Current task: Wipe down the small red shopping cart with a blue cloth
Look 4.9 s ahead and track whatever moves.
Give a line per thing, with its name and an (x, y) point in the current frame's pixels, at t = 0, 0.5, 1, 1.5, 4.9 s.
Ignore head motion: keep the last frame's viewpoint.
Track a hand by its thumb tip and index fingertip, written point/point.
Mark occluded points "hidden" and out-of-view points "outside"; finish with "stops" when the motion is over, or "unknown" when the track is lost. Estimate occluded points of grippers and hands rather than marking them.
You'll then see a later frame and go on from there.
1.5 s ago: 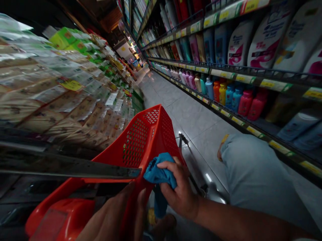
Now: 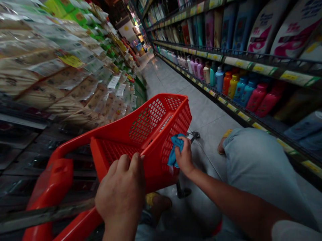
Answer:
small red shopping cart: (143, 144) (144, 141) (144, 143) (134, 143) hidden
blue cloth: (175, 149) (173, 166) (171, 153) (180, 127) (207, 161)
left hand: (135, 164)/(137, 162) (134, 164)/(135, 160) (138, 158)/(132, 171) (161, 131)/(156, 141) unknown
right hand: (177, 153)/(175, 144) (175, 165)/(175, 156) (175, 151)/(171, 141) (184, 128)/(181, 120) (195, 156)/(191, 150)

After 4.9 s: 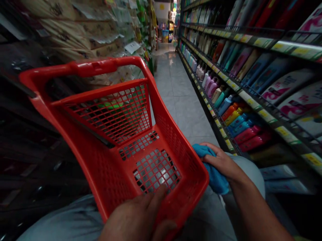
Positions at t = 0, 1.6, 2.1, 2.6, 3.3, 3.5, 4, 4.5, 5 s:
small red shopping cart: hidden hidden hidden (138, 134) (135, 134) (126, 134) (109, 136) (111, 130) (110, 130)
blue cloth: (210, 167) (167, 143) (161, 113) (165, 121) (153, 72) (146, 72) (79, 88) (102, 106) (116, 118)
right hand: (199, 158)/(195, 151) (164, 137)/(163, 131) (160, 113)/(160, 108) (171, 128)/(162, 123) (151, 79)/(151, 73) (148, 78)/(146, 76) (85, 97)/(72, 91) unknown

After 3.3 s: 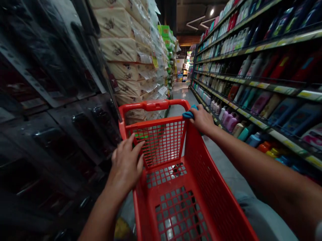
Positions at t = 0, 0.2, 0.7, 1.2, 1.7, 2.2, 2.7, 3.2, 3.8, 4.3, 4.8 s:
small red shopping cart: (174, 174) (164, 173) (158, 177) (159, 170) (158, 170) (157, 174) (157, 180) (158, 182) (161, 189) (164, 187) (167, 192)
blue cloth: (190, 113) (183, 113) (134, 125) (142, 140) (148, 150) (169, 148) (175, 169) (172, 170) (176, 199) outside outside
left hand: (137, 157)/(143, 143) (131, 156)/(141, 139) (128, 163)/(132, 139) (130, 162)/(141, 146) (136, 163)/(145, 168) (136, 164)/(145, 168) (137, 164)/(146, 168) (138, 167)/(147, 169) (139, 168)/(150, 169) (139, 167)/(149, 168) (138, 169)/(148, 170)
right hand: (188, 119)/(187, 114) (185, 118)/(182, 116) (136, 133)/(128, 128) unknown

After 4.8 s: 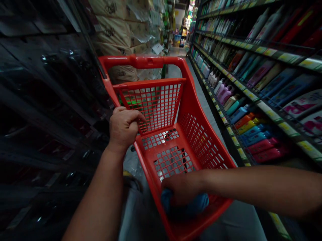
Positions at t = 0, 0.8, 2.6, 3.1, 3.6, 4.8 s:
small red shopping cart: (164, 141) (170, 145) hidden (178, 117) (183, 123) (185, 122)
blue cloth: (182, 204) (214, 141) (210, 126) (211, 138) (216, 124) (212, 142)
left hand: (135, 122)/(145, 123) (224, 208)/(217, 199) unknown
right hand: (174, 207)/(166, 204) (223, 146)/(209, 140) (212, 126)/(202, 120) (212, 136)/(203, 131) (222, 131)/(213, 120) (210, 144)/(207, 128)

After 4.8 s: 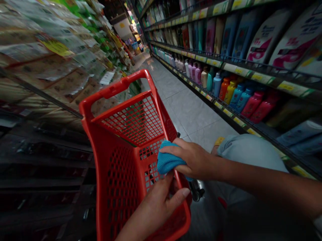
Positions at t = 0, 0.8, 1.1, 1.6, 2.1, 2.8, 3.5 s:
small red shopping cart: (135, 154) (146, 140) (149, 137) (153, 136) (156, 133) (153, 135) (150, 138)
blue cloth: (169, 159) (173, 150) (187, 177) (173, 133) (181, 126) (185, 139) (193, 144)
left hand: (185, 187)/(182, 173) (166, 136)/(167, 143) (167, 137)/(168, 141) (172, 140)/(171, 142) (174, 156)/(171, 146) (175, 119)/(171, 121) (169, 136)/(165, 138)
right hand: (168, 162)/(158, 148) (176, 156)/(173, 141) (187, 177)/(183, 161) (173, 134)/(172, 122) (181, 129)/(183, 118) (185, 140)/(183, 129) (196, 137)/(195, 132)

